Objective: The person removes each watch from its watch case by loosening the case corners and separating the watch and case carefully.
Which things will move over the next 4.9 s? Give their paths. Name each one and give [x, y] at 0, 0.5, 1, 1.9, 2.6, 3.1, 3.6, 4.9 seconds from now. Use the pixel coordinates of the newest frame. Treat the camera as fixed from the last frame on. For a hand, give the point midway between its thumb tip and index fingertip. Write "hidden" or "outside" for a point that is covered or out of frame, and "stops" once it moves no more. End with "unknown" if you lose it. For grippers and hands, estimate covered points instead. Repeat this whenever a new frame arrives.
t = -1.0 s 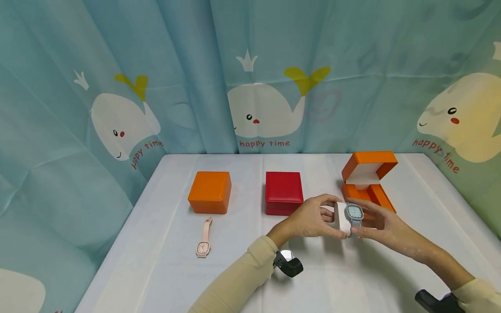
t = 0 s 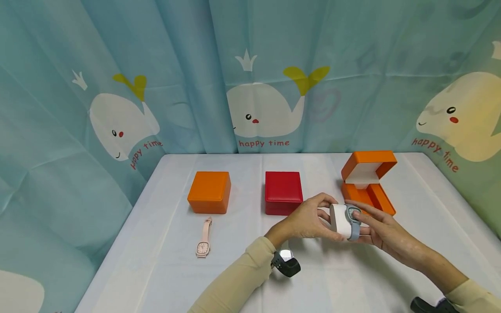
blue wristwatch: [354, 221] [355, 223] [358, 225] [361, 233] [361, 233] [364, 233] [370, 254] [388, 256]
left hand: [342, 222] [341, 223] [338, 224] [335, 218] stops
right hand: [352, 209] [353, 211] [355, 213] [362, 220] [364, 226] [364, 230] [369, 238] [379, 241]

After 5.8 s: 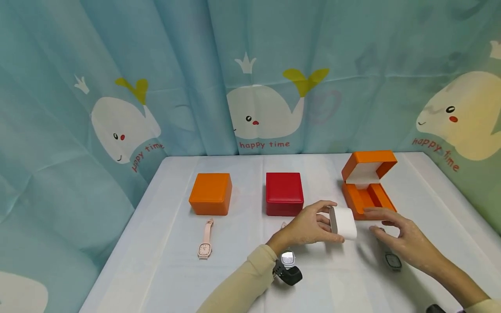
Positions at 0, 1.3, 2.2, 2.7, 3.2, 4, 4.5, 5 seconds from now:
white watch cushion: [343, 223] [372, 210] [376, 198] [372, 196] [369, 199] stops
left hand: [341, 224] [354, 212] [362, 224] stops
right hand: [367, 224] [374, 215] [374, 199] [370, 200] [368, 202] [378, 183] [364, 152] [366, 159]

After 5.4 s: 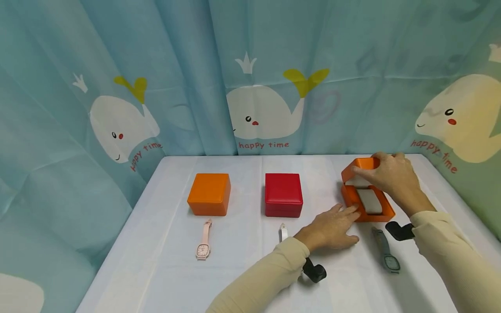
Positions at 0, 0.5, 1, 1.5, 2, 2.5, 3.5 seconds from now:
right hand: [367, 165] [367, 169] [368, 175] [368, 181] [368, 183] [368, 188] [369, 199]

